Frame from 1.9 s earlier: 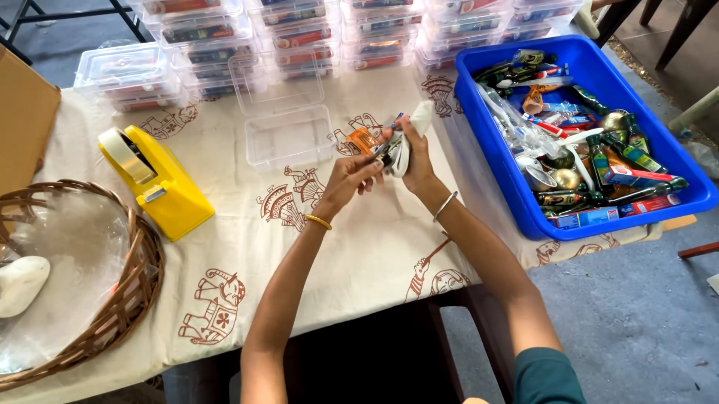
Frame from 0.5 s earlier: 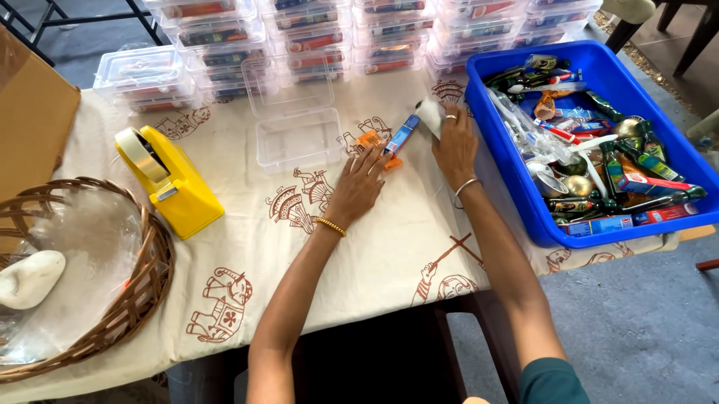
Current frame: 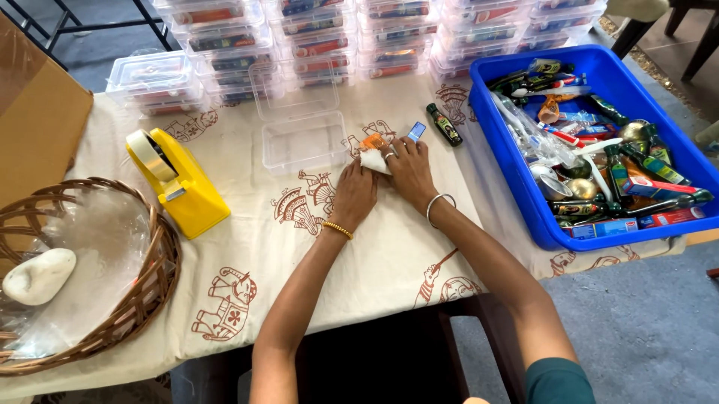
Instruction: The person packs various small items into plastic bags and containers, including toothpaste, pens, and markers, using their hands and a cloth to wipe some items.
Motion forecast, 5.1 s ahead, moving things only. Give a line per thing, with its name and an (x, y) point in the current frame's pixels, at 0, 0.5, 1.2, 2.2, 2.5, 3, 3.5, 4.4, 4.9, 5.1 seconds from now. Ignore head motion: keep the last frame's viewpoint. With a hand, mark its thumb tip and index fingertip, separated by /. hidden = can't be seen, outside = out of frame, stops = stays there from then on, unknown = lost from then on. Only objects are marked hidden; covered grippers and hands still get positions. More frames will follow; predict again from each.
white wiping cloth: (375, 160) (385, 153) (401, 147) (378, 157) (419, 131) (422, 129) (391, 142) (376, 149) (393, 137) (386, 149)
orange sachet: (373, 143) (369, 143) (346, 147) (393, 137) (393, 171) (392, 171) (378, 177) (378, 168) (378, 163) (371, 167)
blue toothpaste box: (415, 134) (426, 130) (430, 120) (407, 136) stops
left hand: (377, 177)/(368, 163) (374, 169)/(372, 159) (357, 158)/(357, 154) (374, 180)/(378, 179) (388, 181)/(384, 197) (389, 189)/(386, 204) (385, 184)/(381, 199) (373, 182)/(370, 197) (360, 158)/(360, 155) (370, 166)/(366, 155)
right hand: (381, 172)/(384, 147) (393, 167)/(398, 143) (395, 159)/(409, 144) (371, 161)/(382, 148) (403, 133)/(395, 134) (403, 133)/(389, 133) (383, 146)/(381, 150) (367, 157)/(365, 159) (394, 143)/(382, 165) (387, 149)/(391, 173)

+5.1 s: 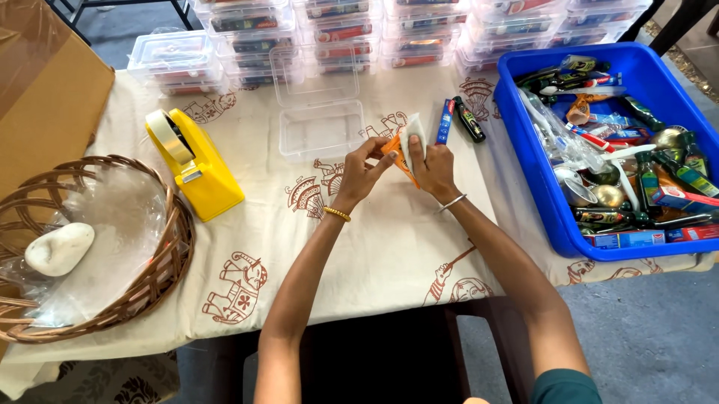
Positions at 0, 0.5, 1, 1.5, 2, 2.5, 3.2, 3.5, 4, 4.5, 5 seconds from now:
white wiping cloth: (412, 137) (439, 124) (394, 146) (383, 152) (395, 152) (400, 147) (421, 137) (461, 93) (500, 113) stops
orange sachet: (398, 155) (378, 137) (374, 157) (370, 149) (366, 141) (370, 137) (397, 141) (404, 141) (404, 141) (392, 145) (395, 147)
blue toothpaste box: (445, 121) (445, 121) (445, 121) (445, 121) (445, 121) (445, 121) (445, 121) (445, 121) (445, 121) (415, 128) (419, 137)
left hand: (396, 154)/(392, 142) (369, 139)/(368, 134) (380, 162)/(384, 150) (369, 162)/(378, 145) (372, 150)/(372, 134) (368, 144)/(367, 129) (335, 135)/(335, 130) (325, 132)/(327, 125) (307, 134)/(311, 120) (290, 125)/(290, 107) (132, 174)/(103, 180)
right hand: (414, 137)/(415, 161) (429, 131)/(431, 112) (389, 155)/(411, 137) (381, 167)/(395, 139) (390, 160)/(391, 160) (397, 156)/(392, 146) (412, 146)/(439, 130) (456, 115)/(475, 103) (433, 131)/(457, 102) (398, 157)/(408, 138) (400, 159)/(416, 142)

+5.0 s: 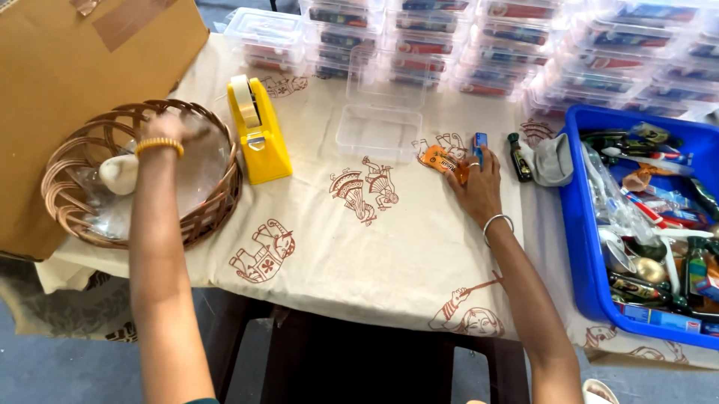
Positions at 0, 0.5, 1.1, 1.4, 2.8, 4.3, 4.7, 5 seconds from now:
orange sachet: (443, 162) (445, 152) (448, 153) (447, 155) (449, 143) (463, 144) (477, 142) (477, 142)
blue toothpaste box: (479, 149) (482, 136) (484, 136) (482, 139) (482, 129) (487, 133) (498, 140) (498, 140)
clear plastic bag: hidden hidden hidden hidden (157, 136) (409, 102) (443, 135) (431, 154)
left hand: (200, 129)/(175, 128) (167, 111)/(157, 106) (168, 136)/(158, 131) (160, 133)/(152, 134) (136, 110)/(141, 103) (396, 109)/(394, 106) (401, 130)/(400, 128) (392, 127)/(393, 126)
right hand: (444, 174)/(463, 163) (445, 168)/(464, 154) (449, 169)/(469, 156) (449, 170)/(469, 156) (447, 171)/(466, 157) (444, 164)/(469, 130) (449, 159)/(446, 155) (475, 149)/(471, 142)

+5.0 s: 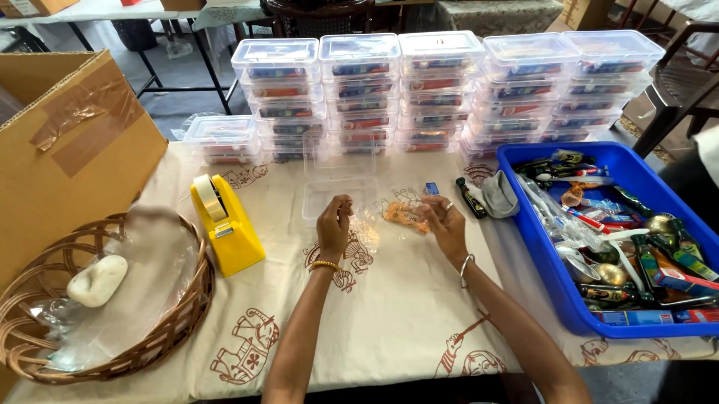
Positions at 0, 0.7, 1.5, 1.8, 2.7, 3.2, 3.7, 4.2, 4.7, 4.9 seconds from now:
clear plastic bag: (388, 219) (381, 209) (395, 220) (396, 215) (555, 124) (388, 192) (414, 184) (392, 194) (397, 211) (395, 203)
left hand: (347, 201)/(349, 200) (402, 230)/(389, 222) (393, 238)/(388, 237) (402, 239)/(395, 233) (322, 225)/(266, 172) (371, 205)/(346, 171) (366, 163)/(330, 122) (376, 207)/(359, 172) (383, 212)/(396, 193) (382, 220)/(398, 197)
right hand: (425, 208)/(420, 202) (401, 227)/(407, 227) (398, 236)/(393, 222) (396, 236)/(388, 212) (530, 160)/(554, 155) (392, 222)/(399, 196) (408, 216)/(424, 189) (401, 233)/(413, 195) (393, 237)/(386, 221) (388, 239)/(387, 221)

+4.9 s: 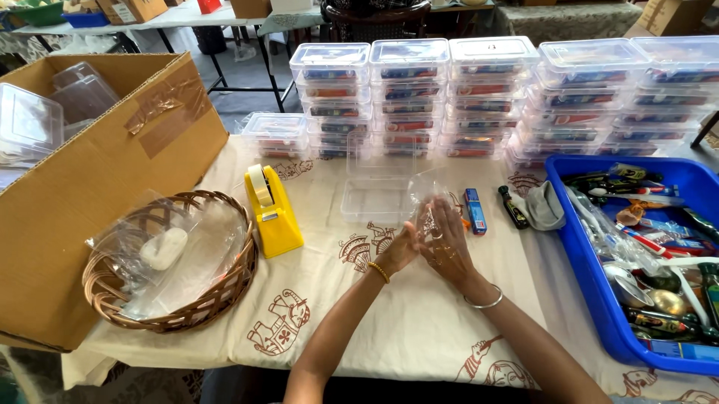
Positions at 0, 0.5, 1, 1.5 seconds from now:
blue toothpaste box: (475, 211) (475, 211) (475, 211) (447, 211)
clear plastic bag: (427, 208) (431, 204) (367, 199) (358, 202)
left hand: (411, 223)/(432, 202) (411, 234)/(438, 204) (367, 194)/(369, 175) (334, 193)/(356, 177)
right hand: (416, 242)/(416, 225) (412, 259)/(412, 224) (431, 229)/(434, 214) (460, 216)/(464, 210)

